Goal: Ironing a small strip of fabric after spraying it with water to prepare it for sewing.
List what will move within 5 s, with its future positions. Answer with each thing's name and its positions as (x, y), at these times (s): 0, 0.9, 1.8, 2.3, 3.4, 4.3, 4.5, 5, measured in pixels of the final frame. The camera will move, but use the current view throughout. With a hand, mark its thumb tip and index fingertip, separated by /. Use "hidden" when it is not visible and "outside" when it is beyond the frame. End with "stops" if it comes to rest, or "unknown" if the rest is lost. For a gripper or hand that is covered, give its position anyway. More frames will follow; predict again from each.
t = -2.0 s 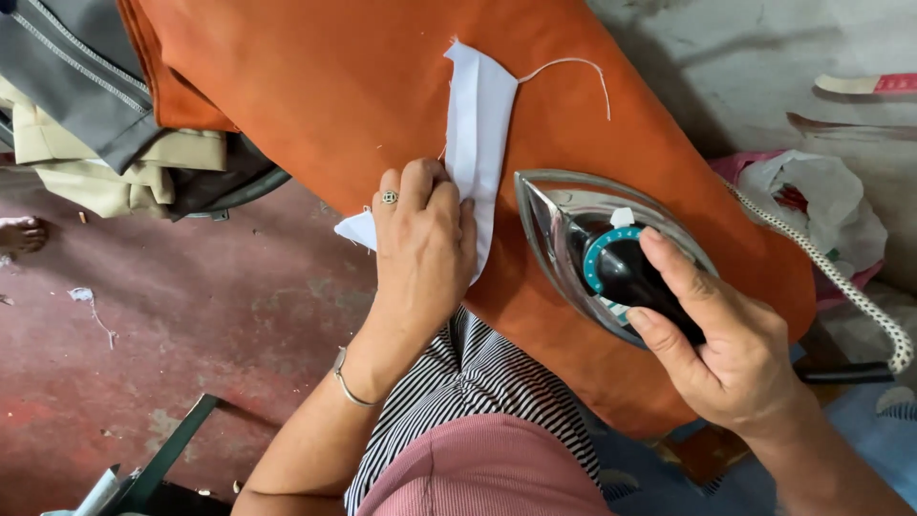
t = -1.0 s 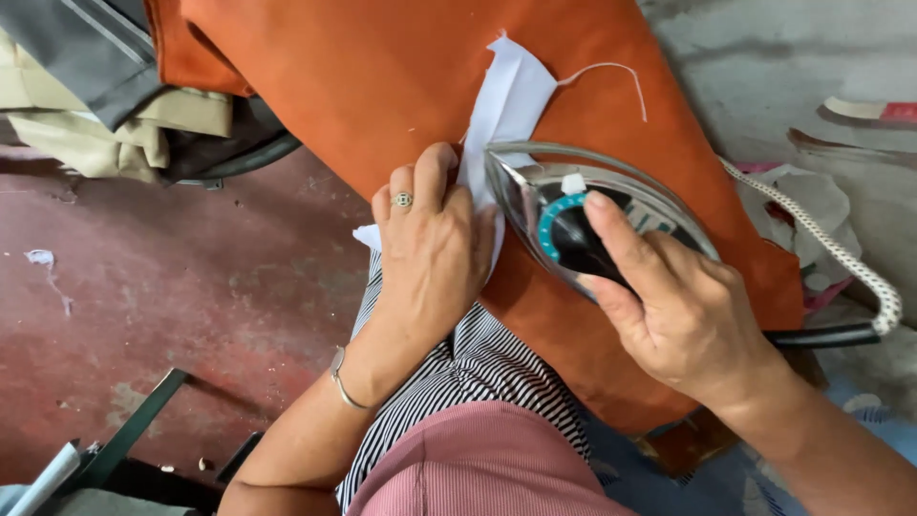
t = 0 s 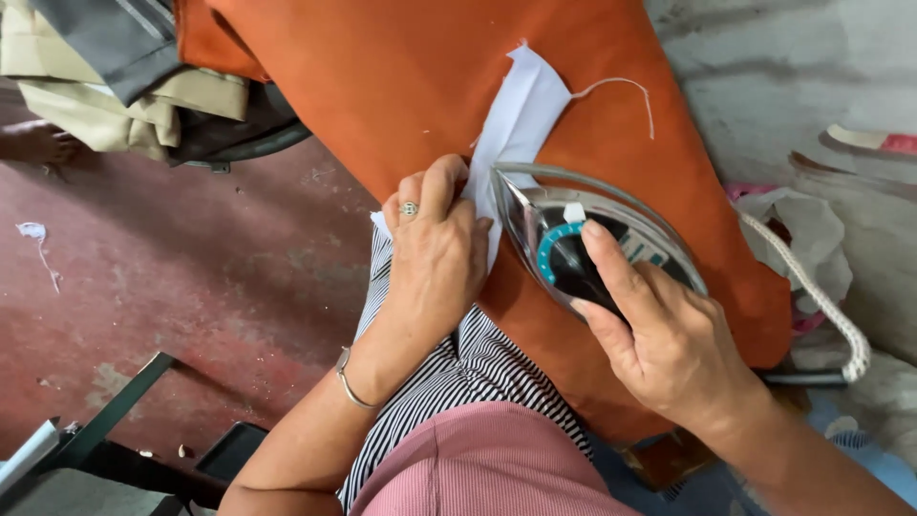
steel iron with black handle and teal dial: (590, 258) (586, 287) (685, 334) (645, 273) (625, 283) (618, 282) (621, 280) (623, 298)
white fabric strip: (487, 172) (489, 179) (530, 161) (538, 154) (517, 176) (515, 183) (515, 181) (517, 188)
left hand: (482, 222)/(467, 227) (480, 226)/(460, 220) (521, 218)/(519, 178) (507, 205)/(520, 173) (514, 252)/(473, 250) (509, 247)/(483, 259) stops
right hand: (579, 302)/(598, 236) (570, 323)/(590, 261) (691, 364)/(716, 279) (633, 303)/(650, 238) (608, 311)/(628, 248) (603, 312)/(624, 249) (607, 312)/(629, 246) (609, 329)/(629, 255)

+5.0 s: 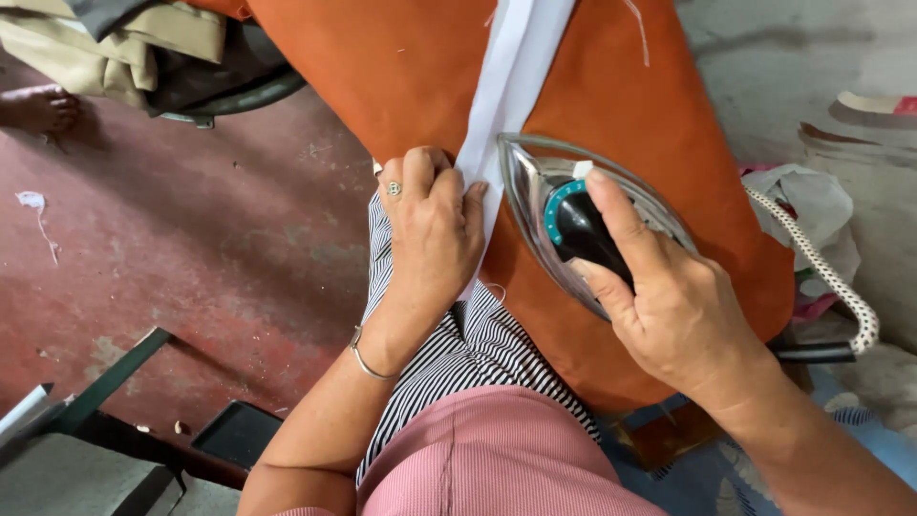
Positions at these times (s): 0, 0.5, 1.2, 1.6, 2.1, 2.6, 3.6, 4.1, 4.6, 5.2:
steel iron with black handle and teal dial: (595, 229) (572, 222) (574, 240) (614, 268) (651, 268) (635, 294) (615, 289) (610, 263) (606, 236) (602, 248)
white fabric strip: (490, 122) (486, 111) (498, 112) (507, 99) (516, 84) (513, 76) (512, 89) (513, 85) (516, 82) (519, 60)
left hand: (476, 181)/(456, 200) (474, 182)/(456, 197) (472, 184)/(453, 196) (470, 202)/(496, 156) (515, 177)/(530, 124) (561, 178)/(531, 133) (536, 181)/(525, 123) (528, 181)/(526, 117) (521, 177)/(526, 115) (545, 141)/(559, 107)
right hand: (582, 267)/(599, 179) (566, 261)/(585, 183) (564, 276)/(585, 200) (610, 289)/(637, 206) (653, 291)/(697, 209) (626, 327)/(671, 263) (601, 329)/(644, 270) (600, 299)/(645, 236) (595, 275)/(642, 207) (586, 279)/(629, 209)

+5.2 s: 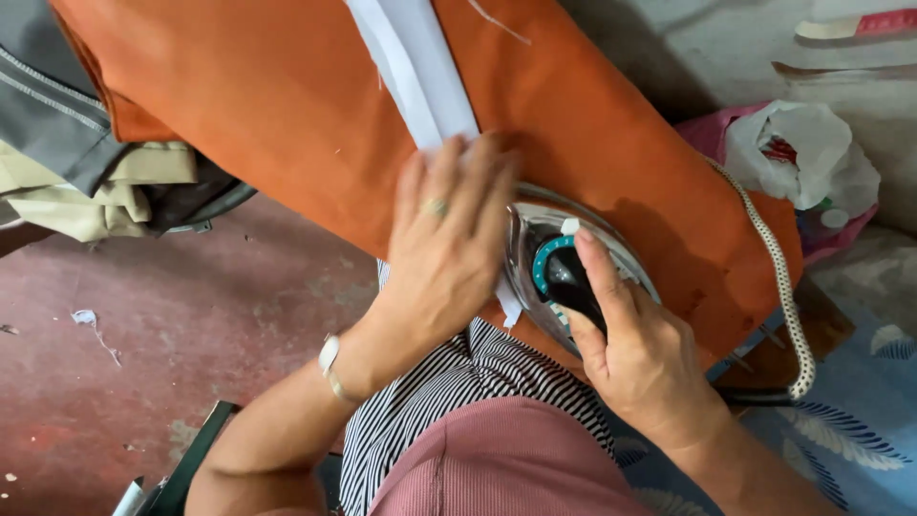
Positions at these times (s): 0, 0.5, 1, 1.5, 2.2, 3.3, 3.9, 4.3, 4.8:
steel iron with black handle and teal dial: (573, 278) (587, 306) (610, 340) (616, 346) (571, 281) (528, 218) (515, 211) (513, 205) (509, 199)
white fabric strip: (444, 132) (439, 142) (439, 154) (436, 166) (424, 149) (424, 143) (420, 141) (410, 140) (418, 147)
left hand: (490, 197)/(495, 160) (477, 166)/(466, 102) (524, 230)/(482, 169) (508, 246)/(452, 171) (498, 251)/(450, 172) (440, 177)/(424, 100) (424, 169)/(417, 98) (412, 123)/(434, 58) (397, 133)/(407, 67)
right hand: (567, 309)/(587, 237) (582, 348)/(587, 281) (601, 382)/(602, 326) (613, 387)/(623, 332) (568, 316)/(586, 249) (530, 257)/(553, 175) (521, 244)/(546, 160) (511, 247)/(531, 159) (512, 239)/(538, 152)

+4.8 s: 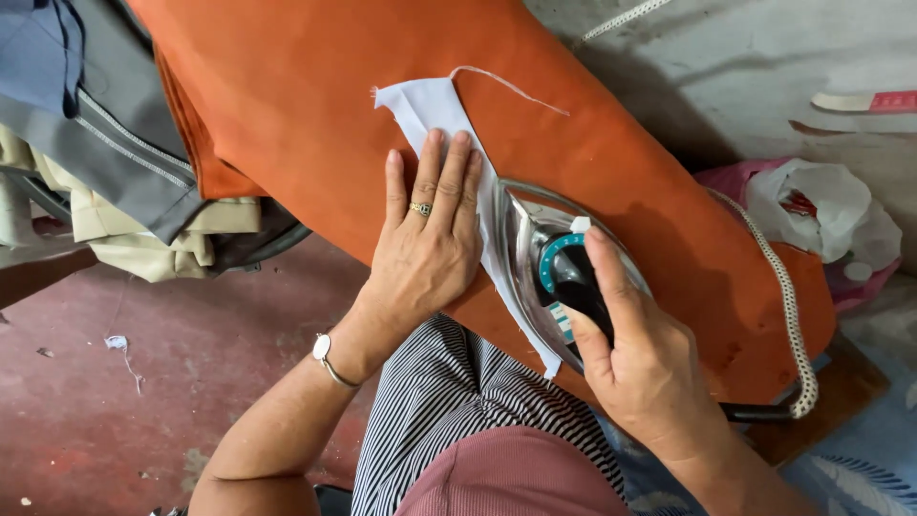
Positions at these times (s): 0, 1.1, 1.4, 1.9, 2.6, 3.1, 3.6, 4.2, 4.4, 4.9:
steel iron with black handle and teal dial: (570, 275) (547, 252) (544, 241) (543, 236) (520, 184) (517, 165) (492, 135) (490, 147) (522, 183) (731, 353)
white fabric strip: (483, 222) (473, 218) (476, 219) (473, 219) (474, 206) (468, 205) (469, 207) (470, 217) (475, 220) (490, 225)
left hand: (465, 210)/(477, 155) (456, 207)/(463, 151) (461, 208)/(465, 150) (436, 156)/(453, 109) (427, 155)/(438, 108) (420, 150)/(428, 106) (417, 154)/(418, 116) (415, 162)/(416, 123) (416, 166)/(415, 123) (541, 228)/(433, 121)
right hand: (572, 310)/(599, 238) (556, 281)/(573, 195) (549, 268)/(575, 181) (551, 260)/(579, 175) (534, 206)/(556, 106) (528, 185)/(545, 85) (510, 163)/(522, 62) (514, 174)/(518, 74) (536, 205)/(545, 113) (758, 365)/(785, 339)

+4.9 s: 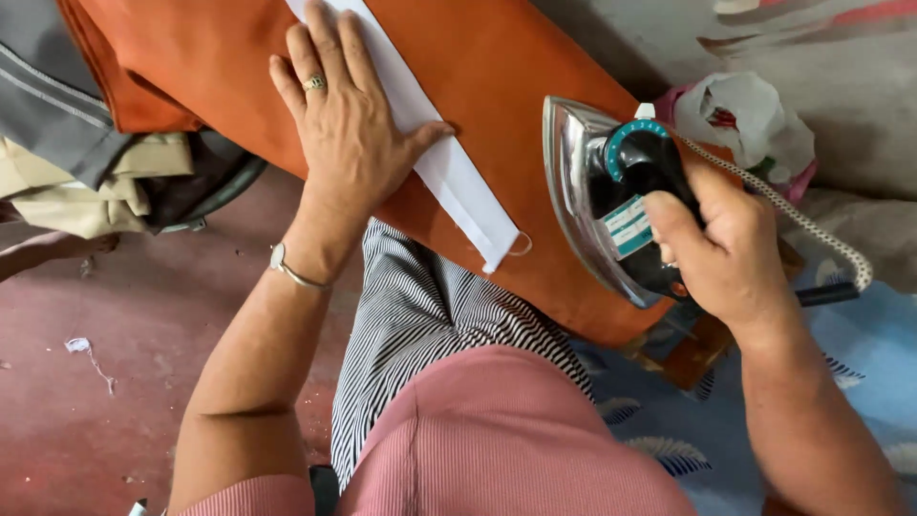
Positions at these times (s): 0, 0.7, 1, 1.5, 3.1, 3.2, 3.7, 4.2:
steel iron with black handle and teal dial: (630, 198) (543, 214) (531, 200) (500, 164) (747, 320) (766, 317) (749, 289) (739, 298)
white fabric strip: (413, 122) (414, 128) (406, 119) (400, 112) (412, 126) (413, 137) (484, 204) (617, 474)
left hand: (462, 121)/(340, 14) (449, 132)/(343, 22) (441, 137)/(346, 21) (433, 142)/(341, 24) (515, 267)/(514, 222) (509, 264)/(512, 230) (527, 296)/(545, 288) (538, 421)/(528, 414)
right hand: (652, 201)/(673, 175) (545, 227)/(568, 213) (536, 219)/(558, 197) (505, 181)/(521, 154) (769, 315)/(767, 340) (793, 301)/(783, 332) (813, 275)/(787, 291) (799, 298)/(794, 300)

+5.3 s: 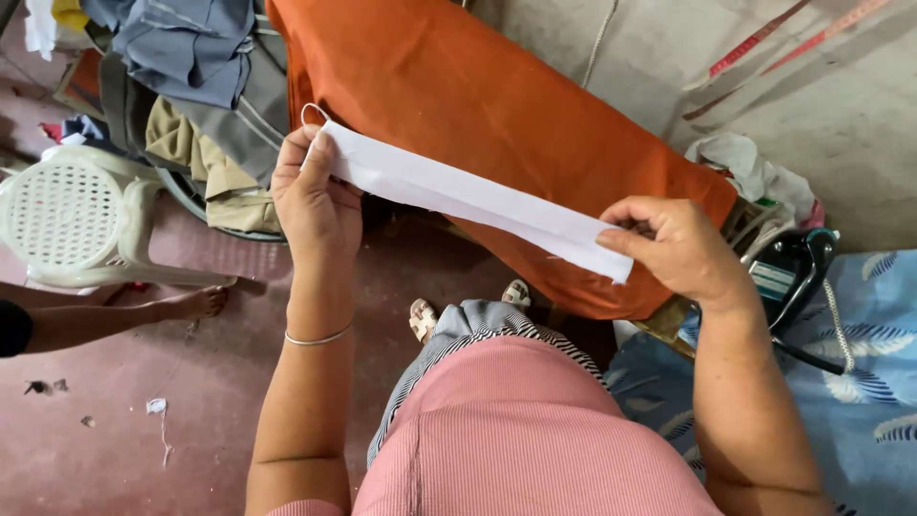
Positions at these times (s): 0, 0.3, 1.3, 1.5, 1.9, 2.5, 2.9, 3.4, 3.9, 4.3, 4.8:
white fabric strip: (473, 198) (477, 191) (526, 176) (540, 185) (539, 176) (533, 175) (533, 177) stops
left hand: (320, 136)/(320, 138) (319, 138)/(321, 142) (464, 276)/(472, 274) (522, 282)/(535, 279) (539, 166)/(525, 170) (530, 152)/(515, 162) (524, 155)/(512, 166) (516, 152)/(508, 163) (514, 150)/(507, 160) (512, 146)/(504, 155) (529, 149)/(534, 140)
right hand: (600, 236)/(596, 225) (615, 218)/(615, 215) (595, 118)/(582, 129) (571, 115)/(553, 124) (564, 130)/(553, 114) (545, 161)/(546, 167) (544, 169)/(559, 130) (537, 178)/(537, 152) (534, 189)/(523, 111) stops

